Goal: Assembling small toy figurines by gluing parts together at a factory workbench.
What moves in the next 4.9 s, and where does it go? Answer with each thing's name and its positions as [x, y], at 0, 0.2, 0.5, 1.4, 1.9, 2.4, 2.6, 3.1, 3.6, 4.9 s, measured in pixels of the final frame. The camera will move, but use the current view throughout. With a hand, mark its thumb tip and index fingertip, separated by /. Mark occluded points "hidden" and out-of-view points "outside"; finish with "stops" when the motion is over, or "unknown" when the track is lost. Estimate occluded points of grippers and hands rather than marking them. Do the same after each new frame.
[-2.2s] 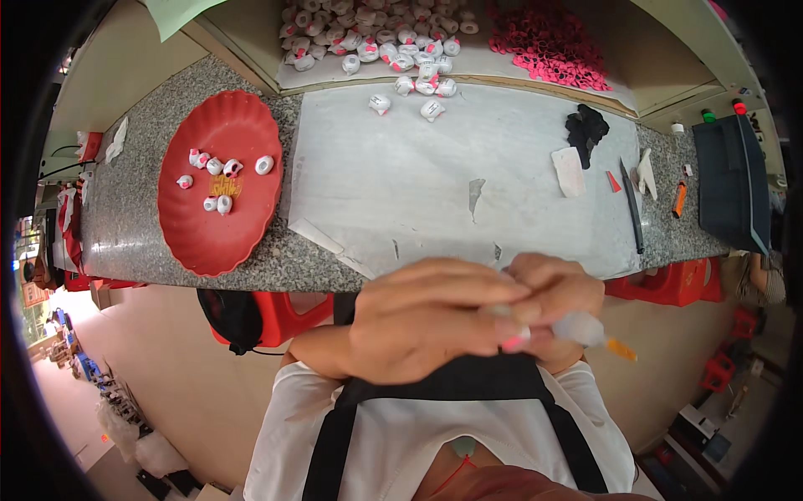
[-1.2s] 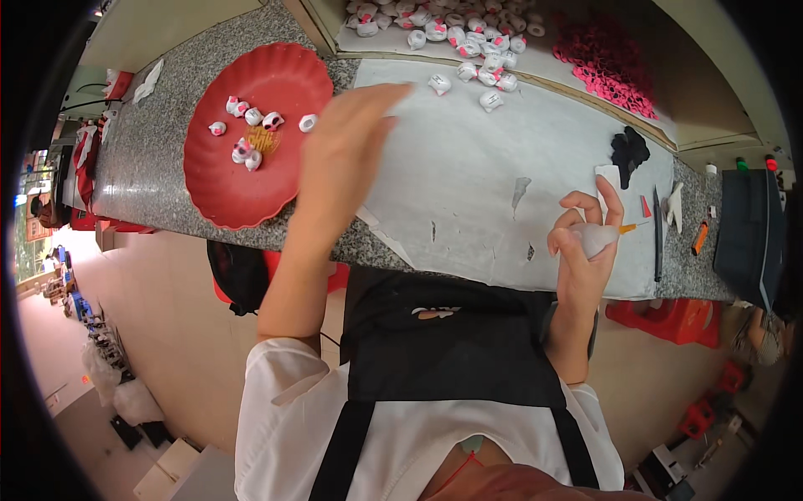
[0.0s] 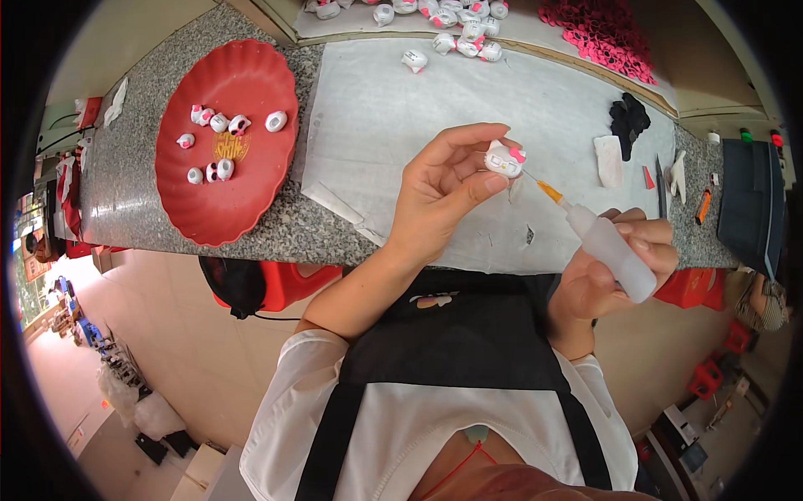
translucent glue bottle with orange needle tip: [610, 250] [590, 257] [585, 259] [587, 266] [588, 266] [579, 269] [590, 264] [627, 257] [585, 46] [570, 174]
white toy cat head with pink bow: [504, 159] [500, 160] [503, 164] [508, 169] [509, 173] [505, 174] [508, 173] [510, 166] [489, 152] [518, 176]
left hand: [501, 181]/[502, 136] [498, 184]/[496, 135] [502, 186]/[499, 139] [507, 192]/[505, 145] [509, 198]/[507, 148] [511, 195]/[513, 154] [510, 194]/[514, 155] [503, 187]/[501, 136] [489, 176]/[480, 129] [513, 200]/[509, 152]
right hand: [597, 277]/[639, 235] [556, 278]/[619, 249] [538, 283]/[612, 256] [539, 284]/[614, 266] [542, 284]/[617, 263] [531, 283]/[606, 265] [537, 278]/[614, 260] [620, 263]/[652, 243] [576, 49]/[585, 30] [532, 175]/[538, 165]

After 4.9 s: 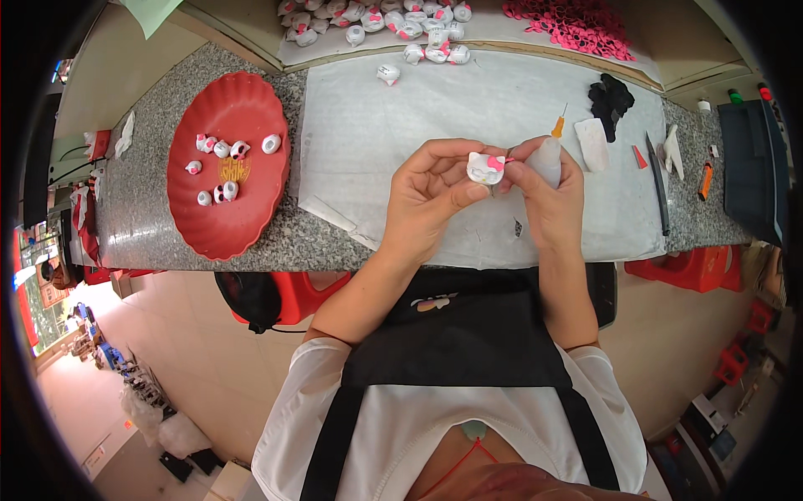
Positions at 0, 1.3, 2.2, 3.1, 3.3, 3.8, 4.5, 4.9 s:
translucent glue bottle with orange needle tip: [546, 160] [540, 183] [539, 183] [578, 169] [564, 156] [563, 176] [571, 167] [558, 168]
white toy cat head with pink bow: [486, 168] [495, 182] [495, 178] [438, 249] [435, 231] [426, 250] [206, 183] [206, 183]
tiny pink toy glasses: [509, 160] [496, 192] [497, 187] hidden hidden hidden hidden hidden
left hand: [487, 192]/[478, 147] [486, 197]/[489, 168] [487, 195]/[495, 165] [506, 196]/[514, 171] [503, 187]/[510, 163] [505, 201]/[516, 179] [454, 23]/outside [481, 2]/outside
right hand: [508, 166]/[513, 156] [497, 201]/[504, 160] [502, 193]/[502, 164] [536, 173]/[536, 150] [534, 159]/[533, 140] [528, 188]/[535, 163] [555, 174]/[570, 144] [555, 177]/[553, 147]

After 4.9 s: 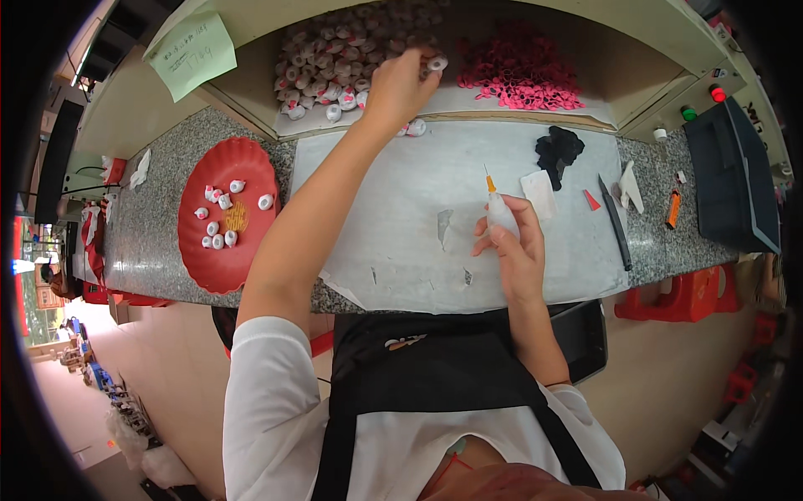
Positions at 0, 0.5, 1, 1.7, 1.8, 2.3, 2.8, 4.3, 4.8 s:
translucent glue bottle with orange needle tip: [502, 219] [543, 213] [479, 270] [480, 269] [479, 269] [475, 270] [472, 274] [481, 208] [487, 223]
white toy cat head with pink bow: [435, 64] [421, 204] [421, 215] [423, 217] [425, 218] [429, 220] [428, 222] [429, 219] [446, 232]
left hand: [438, 76]/[434, 62] [409, 213]/[412, 186] [415, 231]/[407, 193] [416, 234]/[410, 196] [417, 234]/[411, 196] [424, 239]/[417, 202] [426, 239]/[421, 206] [428, 240]/[420, 203] [444, 251]/[447, 218]
right hand: [498, 227]/[498, 200] [548, 224]/[555, 202] [449, 294]/[502, 262] [450, 288]/[499, 260] [450, 288]/[500, 260] [445, 289]/[494, 262] [446, 290]/[492, 262] [446, 214]/[449, 195] [464, 221]/[454, 196]

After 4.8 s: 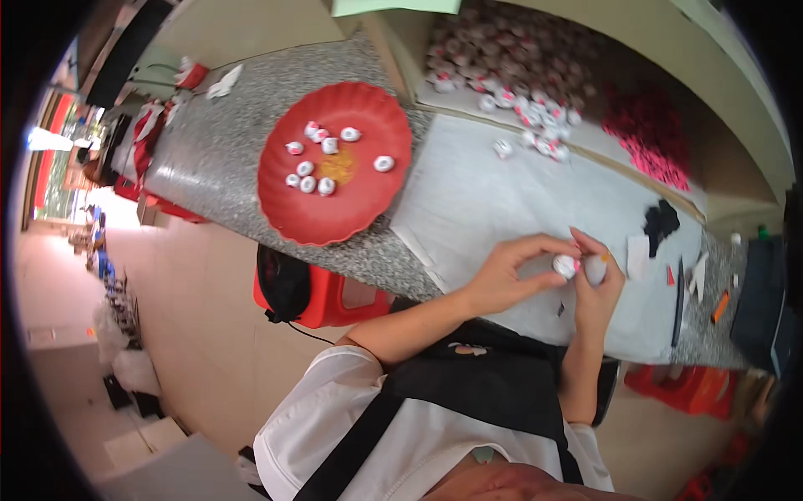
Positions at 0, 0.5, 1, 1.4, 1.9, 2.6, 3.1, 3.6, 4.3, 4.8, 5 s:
translucent glue bottle with orange needle tip: [596, 268] [617, 274] [599, 278] [600, 277] [589, 284] [591, 283] [582, 272] [599, 268] [617, 316] [600, 320] [602, 322]
white toy cat head with pink bow: [566, 266] [549, 235] [549, 249] [551, 257] [550, 269] [556, 266] [518, 236] [320, 124] stops
white toy cat head with pink bow: [502, 148] [502, 148] [502, 148] [502, 148] [502, 148] [502, 148] [502, 148] [498, 147] [552, 241] stops
tiny pink toy glasses: [576, 243] [578, 257] [552, 268] [554, 265] [554, 277] [558, 273] hidden hidden hidden hidden hidden
left hand: [558, 283]/[572, 254] [546, 259]/[550, 221] [544, 263]/[556, 237] [552, 273]/[561, 246] [549, 277]/[556, 256] [550, 277]/[562, 250] [512, 247]/[516, 216] [501, 156]/[496, 137] [551, 261]/[550, 220] stops
right hand: [576, 258]/[577, 233] [584, 263]/[595, 261] [564, 276]/[572, 271] [566, 269]/[575, 266] [554, 285]/[568, 260] [561, 278]/[572, 257] [554, 270]/[565, 236] [595, 278]/[603, 246] [592, 326]/[640, 311] [567, 327]/[619, 317] [569, 329]/[620, 318]

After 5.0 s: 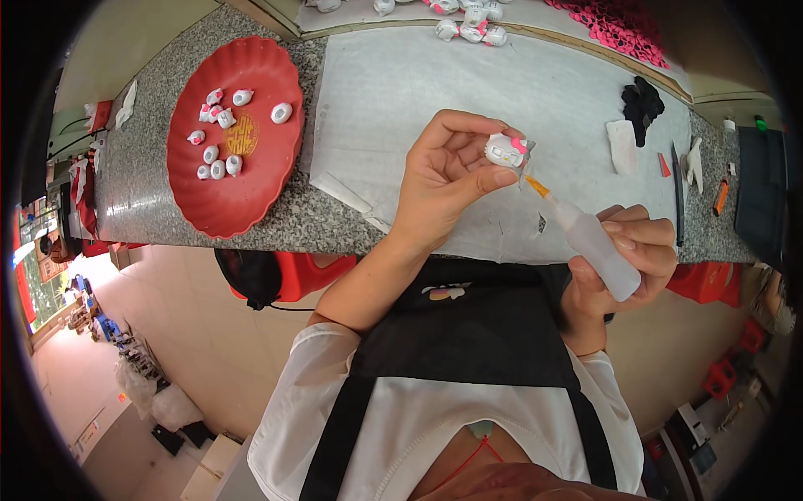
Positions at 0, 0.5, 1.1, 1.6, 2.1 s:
translucent glue bottle with orange needle tip: [597, 249] [597, 250] [593, 249] [627, 101] outside
white toy cat head with pink bow: [506, 150] [509, 155] [511, 158] [485, 134] [489, 135]
left hand: [513, 178]/[494, 126] [517, 184]/[501, 133] [516, 182]/[510, 143] [494, 158]/[477, 107] [499, 162]/[485, 115]
right hand: [554, 260]/[622, 242] [554, 259]/[622, 246] [556, 256]/[620, 239] [612, 101]/[616, 76] [567, 10]/[569, 7]

